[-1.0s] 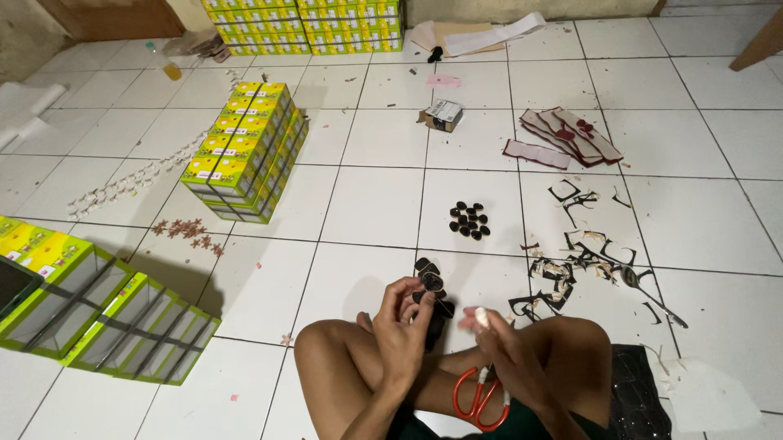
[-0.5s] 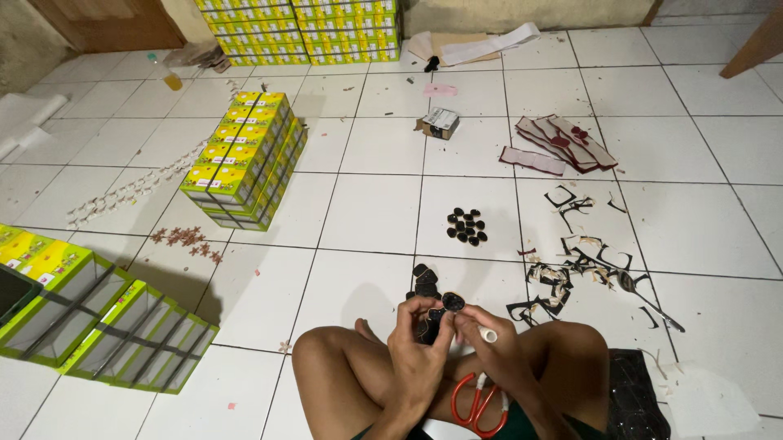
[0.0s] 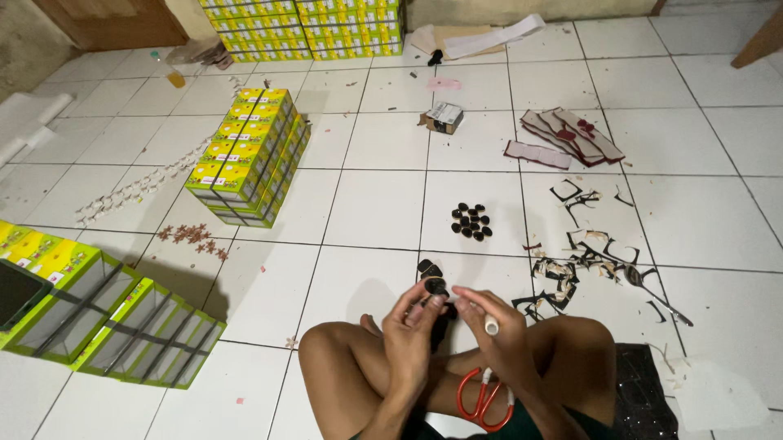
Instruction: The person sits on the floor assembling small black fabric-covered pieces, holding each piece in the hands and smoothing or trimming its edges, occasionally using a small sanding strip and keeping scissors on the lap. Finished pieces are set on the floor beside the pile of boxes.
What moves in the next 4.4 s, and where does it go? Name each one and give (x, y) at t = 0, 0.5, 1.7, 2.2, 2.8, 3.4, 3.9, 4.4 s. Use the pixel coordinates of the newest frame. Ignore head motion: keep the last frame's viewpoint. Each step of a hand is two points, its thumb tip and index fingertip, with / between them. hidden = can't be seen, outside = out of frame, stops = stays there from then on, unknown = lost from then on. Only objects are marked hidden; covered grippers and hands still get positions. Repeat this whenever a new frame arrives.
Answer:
small white tube: (491, 326) (493, 328) (498, 327) (500, 325) (496, 332) (501, 327) (531, 331) (545, 303)
small black oval fabric piece: (436, 287) (451, 314) (459, 313) (460, 319) (467, 315) (471, 326) (495, 313) hidden
small black oval fabric piece: hidden hidden hidden hidden (450, 310) (450, 322) (478, 313) (485, 204)
left hand: (437, 302)/(428, 283) (446, 316)/(452, 316) (452, 319)/(459, 313) (463, 331)/(462, 318) (441, 318)/(447, 311) (462, 326)/(456, 310) (491, 312)/(487, 307) (502, 197)/(496, 196)
right hand: (464, 318)/(456, 302) (462, 314)/(454, 299) (468, 319)/(458, 305) (471, 323)/(464, 314) (467, 324)/(465, 313) (475, 317)/(472, 315) (506, 322)/(505, 313) (526, 294)/(520, 293)

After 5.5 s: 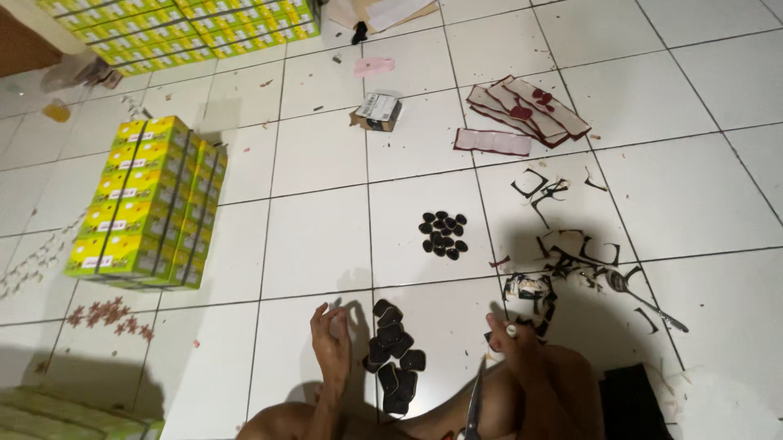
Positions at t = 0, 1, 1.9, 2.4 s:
small white tube: (511, 331) (473, 403) outside outside
black fabric piece with tan backing: hidden (416, 395) outside outside
left hand: (342, 306)/(342, 301) (411, 411)/(404, 397) outside outside
right hand: (507, 334)/(513, 338) (443, 404)/(440, 384) outside outside

